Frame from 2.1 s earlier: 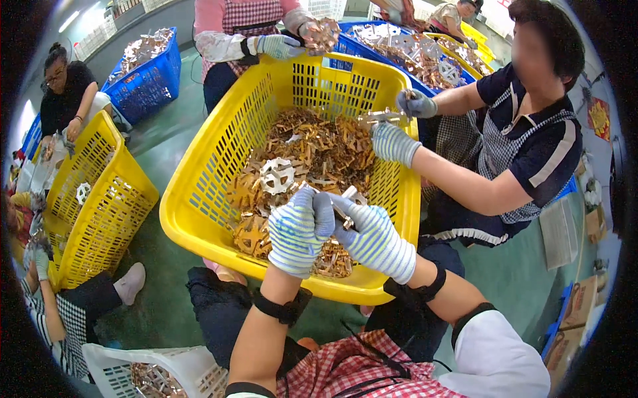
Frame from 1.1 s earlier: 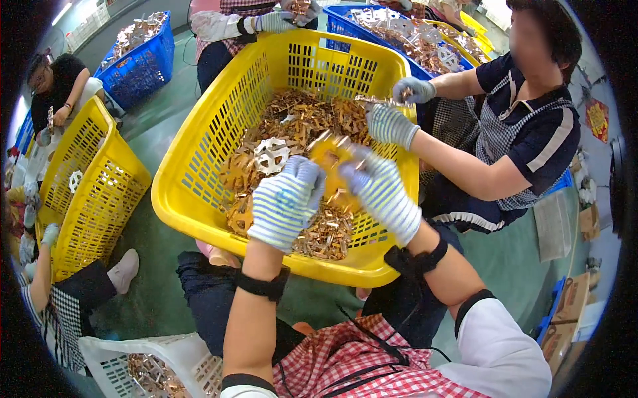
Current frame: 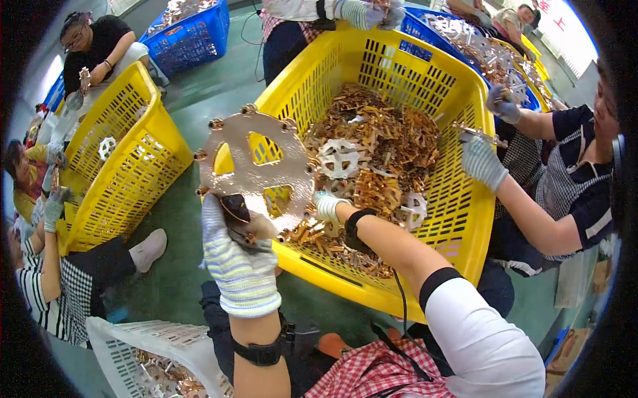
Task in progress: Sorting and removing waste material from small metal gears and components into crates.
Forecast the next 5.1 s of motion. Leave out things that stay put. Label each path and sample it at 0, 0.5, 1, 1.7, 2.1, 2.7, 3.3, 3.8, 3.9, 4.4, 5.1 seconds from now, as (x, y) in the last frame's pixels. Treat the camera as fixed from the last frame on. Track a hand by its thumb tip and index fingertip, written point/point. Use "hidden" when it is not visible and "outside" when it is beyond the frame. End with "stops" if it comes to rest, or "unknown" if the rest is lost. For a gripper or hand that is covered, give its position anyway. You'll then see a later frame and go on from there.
copper-coloured metal gear with shaft: (256, 171) (212, 171) hidden hidden hidden hidden hidden hidden hidden hidden hidden
copper-coloured metal gear with shaft: hidden (345, 188) (414, 228) (413, 208) (420, 222) (429, 211) (439, 217) (443, 207) (441, 211) (472, 177) (438, 168)
left hand: (205, 195)/(221, 197) (182, 210)/(186, 190) outside/(132, 391) (399, 184)/(393, 187) (392, 190)/(383, 202) (420, 192)/(417, 199) (425, 198)/(413, 206) (392, 181)/(399, 195) (397, 184)/(401, 196) (391, 207)/(365, 182) (414, 207)/(413, 203)
right hand: (309, 213)/(307, 193) (357, 189)/(359, 171) (450, 213)/(435, 201) (418, 255)/(426, 216) (431, 248)/(435, 215) (434, 233)/(437, 204) (432, 236)/(436, 208) (488, 225)/(473, 205) (449, 238)/(461, 211) (488, 181)/(489, 162) (456, 212)/(448, 185)

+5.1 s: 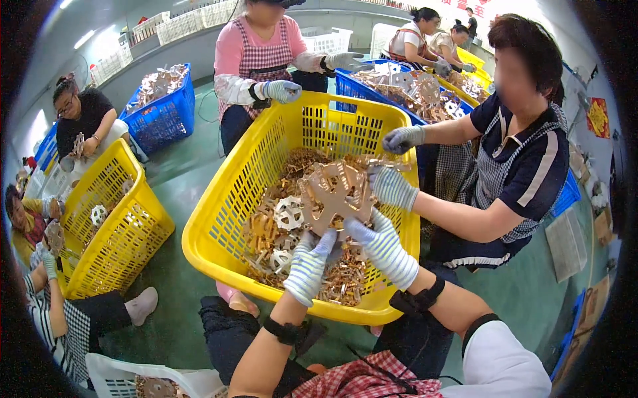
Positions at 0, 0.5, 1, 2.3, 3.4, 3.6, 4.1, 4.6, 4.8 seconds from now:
copper-coloured metal gear with shaft: (337, 197) (318, 235) (327, 232) (331, 226) (327, 241) (326, 239) (328, 234) (333, 228) (336, 236)
left hand: (328, 229)/(331, 228) (285, 218)/(281, 217) (285, 217)/(299, 219) (288, 216)/(294, 222) (297, 209)/(306, 222) (291, 209)/(306, 222) (293, 208)/(299, 221) (310, 210)/(317, 218) (323, 217)/(317, 226)
right hand: (350, 223)/(347, 207) (330, 252)/(327, 231) (339, 250)/(329, 221) (331, 251)/(326, 230) (335, 256)/(328, 235) (335, 257)/(328, 233) (336, 252)/(332, 230) (343, 243)/(338, 221) (338, 250)/(332, 226)

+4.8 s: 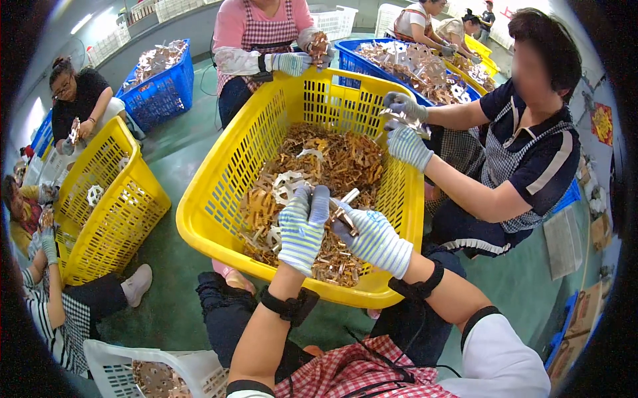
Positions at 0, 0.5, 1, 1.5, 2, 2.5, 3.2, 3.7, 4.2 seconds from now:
copper-coloured metal gear with shaft: (336, 213) (351, 188) (211, 194) (205, 206) (100, 327) hidden hidden hidden hidden
copper-coloured metal gear with shaft: (275, 239) (275, 239) (275, 239) (266, 234) (331, 236) (362, 242) (346, 189) (343, 230) (343, 216)
left hand: (322, 192)/(316, 202) (299, 197)/(290, 194) (178, 202)/(189, 205) (174, 213)/(184, 214) (105, 347)/(103, 334) (254, 296)/(223, 260) (305, 200)/(309, 193) (327, 211)/(315, 212) (308, 207)/(310, 212)
right hand: (338, 227)/(331, 201) (361, 189)/(355, 183) (275, 198)/(280, 203) (279, 238)/(283, 238) (350, 189)/(331, 194) (350, 204)/(333, 215) (353, 209)/(338, 200) (331, 250)/(332, 216) (350, 222)/(348, 210)

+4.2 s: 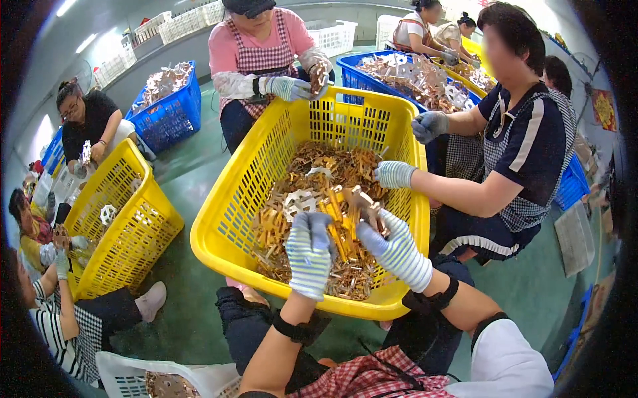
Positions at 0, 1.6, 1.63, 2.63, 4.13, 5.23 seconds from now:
copper-coloured metal gear with shaft: (348, 219) (356, 208) (359, 211) (347, 210) (348, 217) (339, 228)
left hand: (319, 217)/(322, 223) (308, 206)/(313, 216) (315, 207)/(316, 215) (315, 199)/(322, 211) (313, 212)/(305, 210) (303, 210)/(304, 212)
right hand: (359, 230)/(357, 219) (369, 223)/(370, 215) (366, 228)/(368, 217) (357, 231)/(356, 202) (366, 218)/(357, 213) (351, 243)/(347, 227)

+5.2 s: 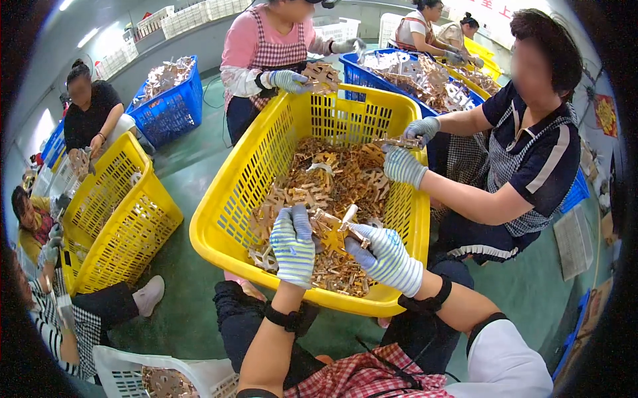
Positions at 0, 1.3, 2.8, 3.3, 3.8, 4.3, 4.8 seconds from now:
copper-coloured metal gear with shaft: (336, 229) (346, 244) (395, 175) (245, 202) (190, 250) (213, 233) (129, 263)
copper-coloured metal gear with shaft: (264, 259) (264, 259) (264, 259) (264, 259) (264, 259) (271, 256) (311, 223)
left hand: (300, 210)/(301, 212) (333, 217)/(330, 225) (317, 221)/(305, 221) (221, 214)/(222, 201) (163, 254)/(169, 249) (181, 248)/(188, 239) (122, 290)/(126, 276)
right hand: (348, 245)/(344, 229) (348, 233)/(343, 242) (400, 171)/(397, 168) (297, 147)/(289, 161) (285, 265)/(277, 263) (279, 257)/(279, 252) (346, 217)/(338, 213)

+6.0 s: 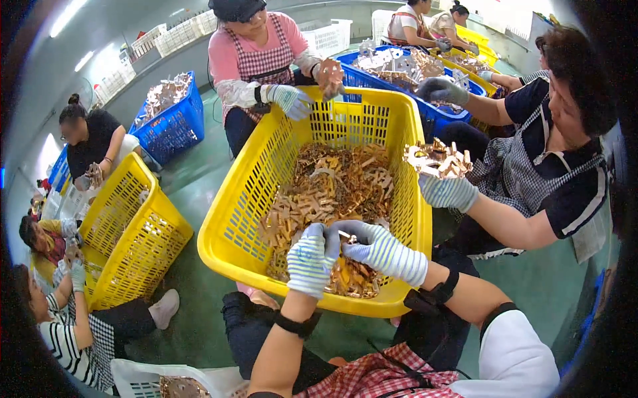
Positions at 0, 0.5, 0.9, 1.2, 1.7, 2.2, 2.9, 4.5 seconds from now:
copper-coloured metal gear with shaft: (342, 249) (340, 245) (338, 239) (354, 219) (329, 227) (343, 226) (327, 230) (326, 248)
left hand: (332, 233)/(323, 234) (326, 221)/(321, 224) (311, 220)/(313, 224) (314, 223)/(312, 230) (298, 216)/(309, 226) (315, 223)/(306, 231) (296, 225)/(296, 230) (290, 235)/(293, 242)
right hand: (343, 250)/(335, 229) (352, 252)/(345, 226) (340, 250)/(334, 228) (363, 208)/(361, 205) (339, 236)/(338, 221) (350, 231)/(348, 226) (341, 236)/(342, 221) (341, 259)/(337, 247)

